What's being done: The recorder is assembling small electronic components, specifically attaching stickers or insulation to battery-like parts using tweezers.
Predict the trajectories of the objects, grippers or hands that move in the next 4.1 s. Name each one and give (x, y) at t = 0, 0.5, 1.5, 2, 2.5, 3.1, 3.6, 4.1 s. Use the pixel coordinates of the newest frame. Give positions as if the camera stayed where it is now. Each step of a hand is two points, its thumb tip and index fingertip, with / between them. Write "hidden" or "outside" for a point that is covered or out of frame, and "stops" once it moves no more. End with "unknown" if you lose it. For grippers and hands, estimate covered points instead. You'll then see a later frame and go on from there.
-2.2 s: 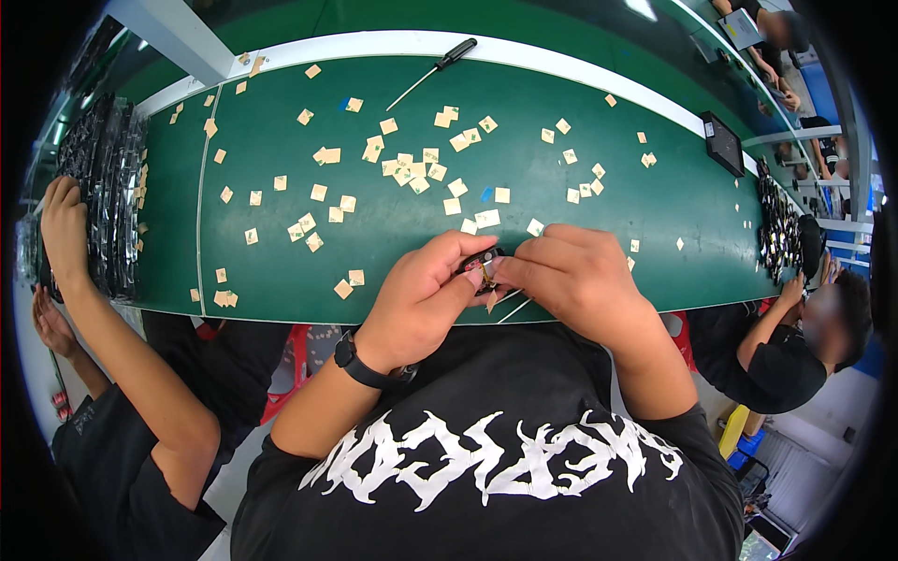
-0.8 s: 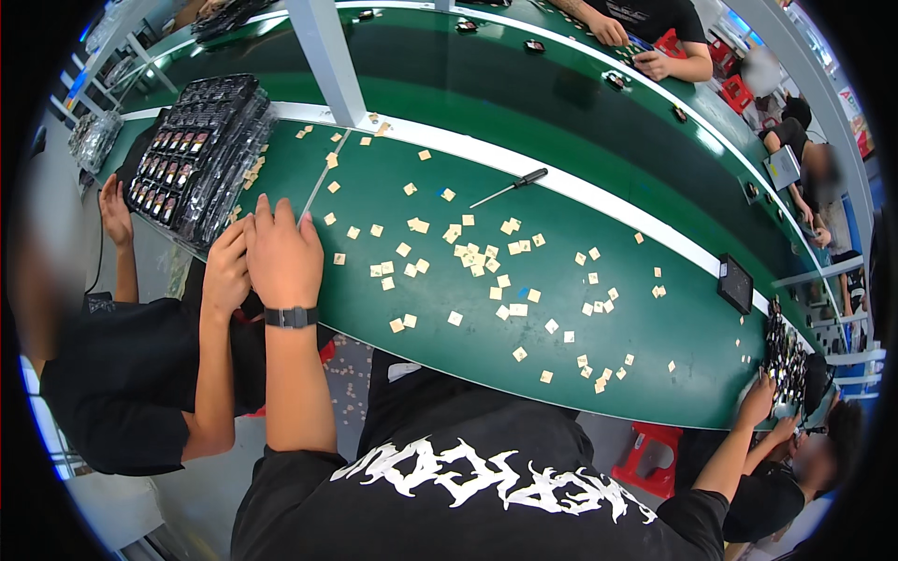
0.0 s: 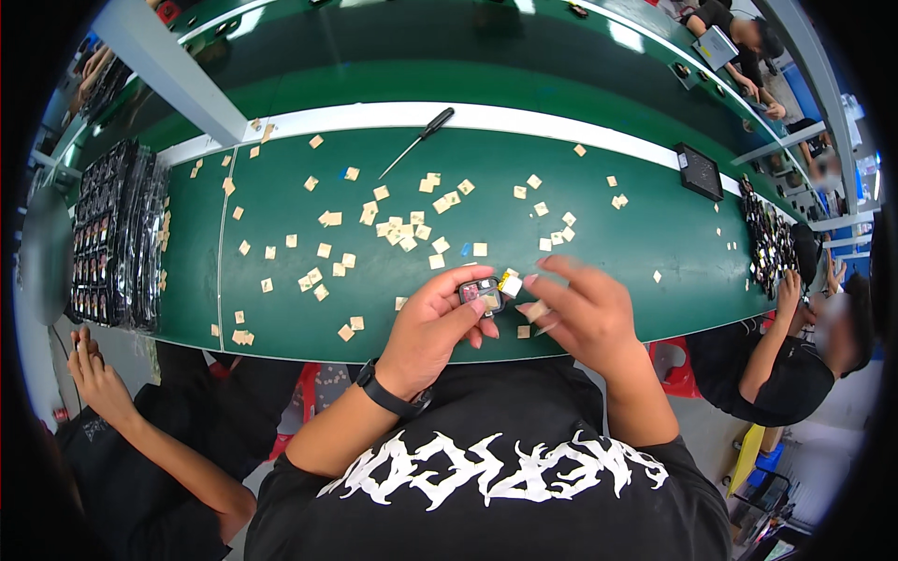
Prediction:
black smartwatch case with battery: (481, 295) (459, 301) (458, 297) (459, 297) (454, 299) (454, 298) (447, 293) (440, 290)
metal tweezers: (544, 328) (527, 323) (491, 295) (495, 304) (507, 312) (511, 302) (506, 294) (472, 329)
left hand: (480, 300)/(492, 273) (452, 308)/(460, 274) (441, 299)/(458, 267) (449, 301)/(463, 269) (453, 302)/(461, 281) (452, 314)/(459, 282) (446, 308)/(452, 274) (432, 304)/(441, 271)
right hand: (541, 303)/(537, 279) (502, 326)/(529, 330) (499, 315)/(501, 303) (487, 317)/(487, 294) (481, 317)/(483, 307) (473, 305)/(469, 305) (462, 298)/(464, 290) (457, 319)/(452, 292)

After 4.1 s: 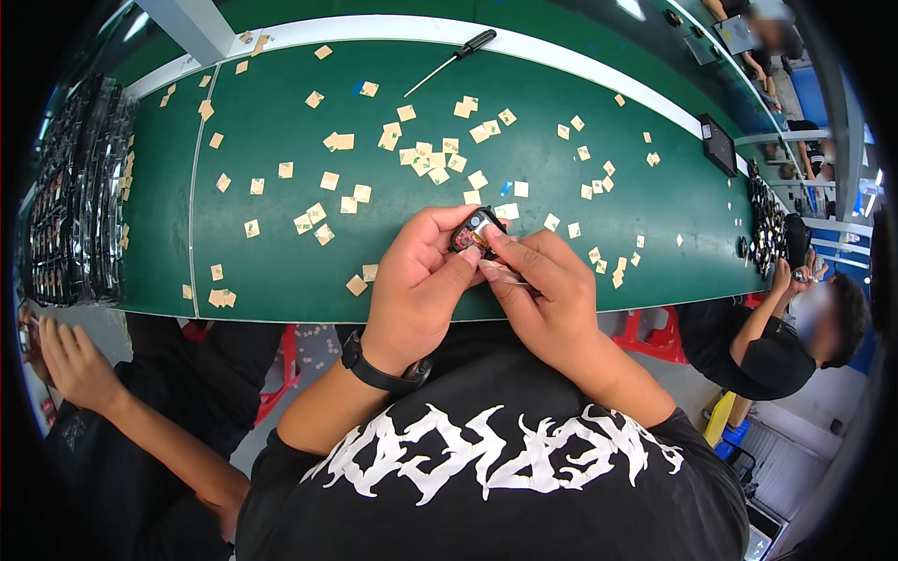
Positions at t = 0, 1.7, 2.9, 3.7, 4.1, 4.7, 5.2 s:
black smartwatch case with battery: (477, 233) (185, 212) hidden hidden hidden hidden hidden
black smartwatch case with battery: hidden (735, 260) (441, 255) (449, 257) stops
metal tweezers: (514, 280) (737, 245) (539, 275) (480, 264) (532, 307) (538, 260) (525, 267)
left hand: (469, 249)/(479, 211) (172, 210)/(172, 200) (449, 268)/(454, 214) (448, 278)/(458, 225) (444, 273)/(460, 225) (452, 274)/(462, 224) (457, 280)/(470, 229)
right hand: (494, 268)/(494, 236) (734, 256)/(742, 248) (518, 283)/(537, 273) (497, 275)/(503, 270) (498, 321)/(525, 311) (488, 269)/(484, 255) (478, 272)/(473, 263)

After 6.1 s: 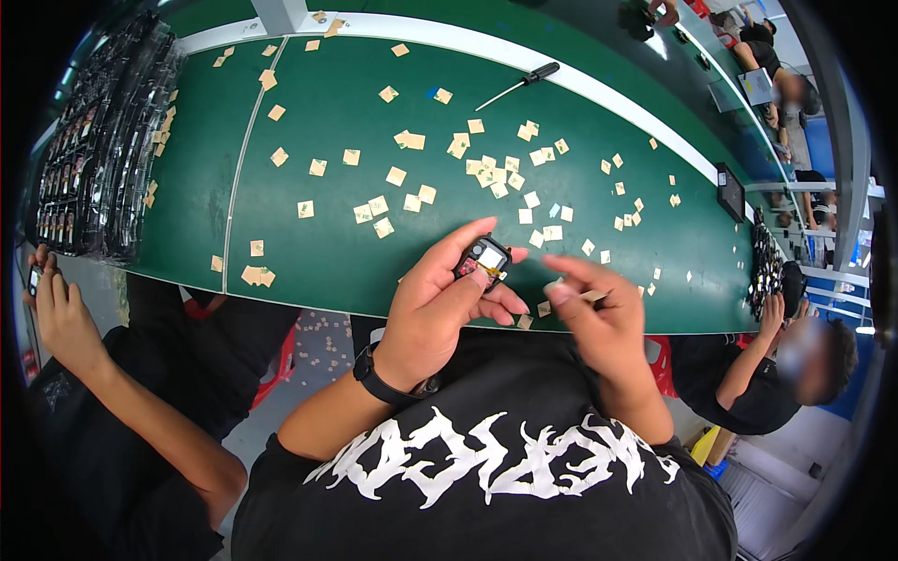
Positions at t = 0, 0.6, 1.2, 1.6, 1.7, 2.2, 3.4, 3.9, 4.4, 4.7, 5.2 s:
black smartwatch case with battery: (483, 262) (504, 264) (505, 265) (202, 192) (208, 188) (237, 183) hidden hidden hidden hidden hidden
black smartwatch case with battery: hidden hidden hidden (738, 275) (730, 276) (553, 294) (523, 281) (515, 270) (518, 264) (518, 268) (521, 273)
metal tweezers: (589, 296) hidden hidden hidden hidden (588, 392) hidden (564, 309) (547, 283) (546, 285) (590, 282)
left hand: (480, 272)/(491, 221) (482, 287)/(489, 216) (485, 274)/(488, 220) (207, 187)/(205, 181) (206, 182)/(197, 175) (528, 264)/(544, 257) (518, 291)/(523, 262) (510, 283)/(507, 254) (506, 281)/(511, 249) (502, 282)/(513, 252) (507, 277)/(514, 252)
right hand: (552, 291)/(548, 257) (731, 292)/(744, 292) (743, 279)/(747, 270) (736, 286)/(743, 275) (728, 283)/(736, 272) (581, 321)/(587, 326) (576, 290)/(575, 280) (548, 304)/(566, 309) (551, 292)/(560, 290) (550, 294)/(559, 290) (557, 290)/(568, 260)

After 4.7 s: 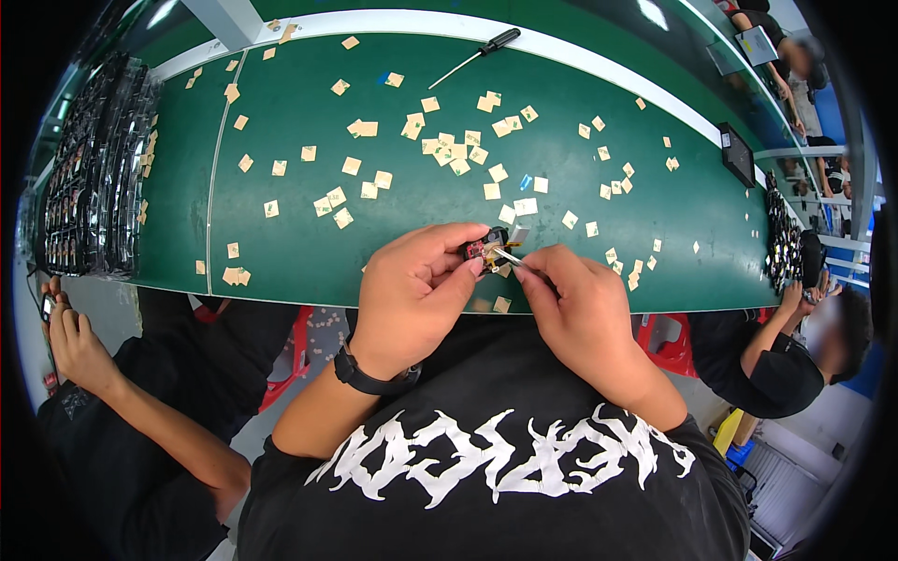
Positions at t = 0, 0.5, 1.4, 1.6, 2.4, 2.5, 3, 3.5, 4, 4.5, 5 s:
black smartwatch case with battery: (488, 248) (489, 253) (484, 252) (484, 252) (483, 263) (480, 262) (487, 266) (491, 275) (500, 275) (294, 203) (210, 197)
metal tweezers: (522, 265) (571, 258) (563, 273) (552, 277) (542, 241) (540, 242) (546, 251) (565, 302) (531, 322) hidden hidden
left hand: (472, 265)/(481, 231) (474, 258)/(480, 232) (475, 261)/(472, 236) (475, 259)/(470, 235) (465, 285)/(472, 255) (472, 281)/(476, 244) (479, 282)/(495, 239) (461, 293)/(496, 244) (465, 296)/(508, 242) (292, 218)/(287, 190) (207, 194)/(182, 185)
right hand: (527, 275)/(537, 269) (533, 269)/(544, 236) (513, 271)/(526, 263) (507, 273)/(518, 264) (488, 264)/(511, 265) (489, 264)/(510, 269) (493, 262)/(518, 274) (534, 303)/(567, 304) (523, 327)/(556, 317) (729, 258)/(732, 264) (758, 254)/(769, 255)

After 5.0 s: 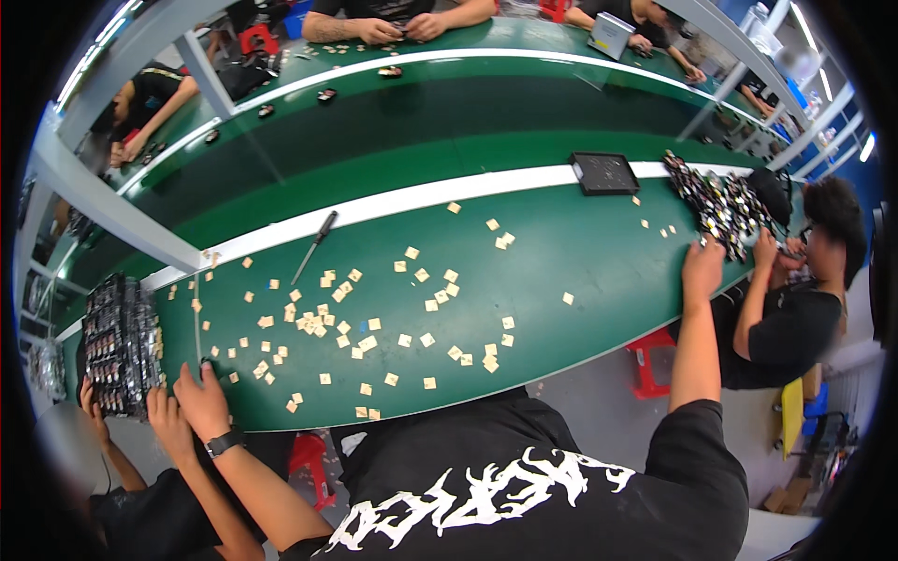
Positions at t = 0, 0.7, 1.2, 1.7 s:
left hand: (204, 366)/(187, 360) (135, 320)/(507, 77) (279, 557)/(417, 378) (302, 373)/(281, 352)

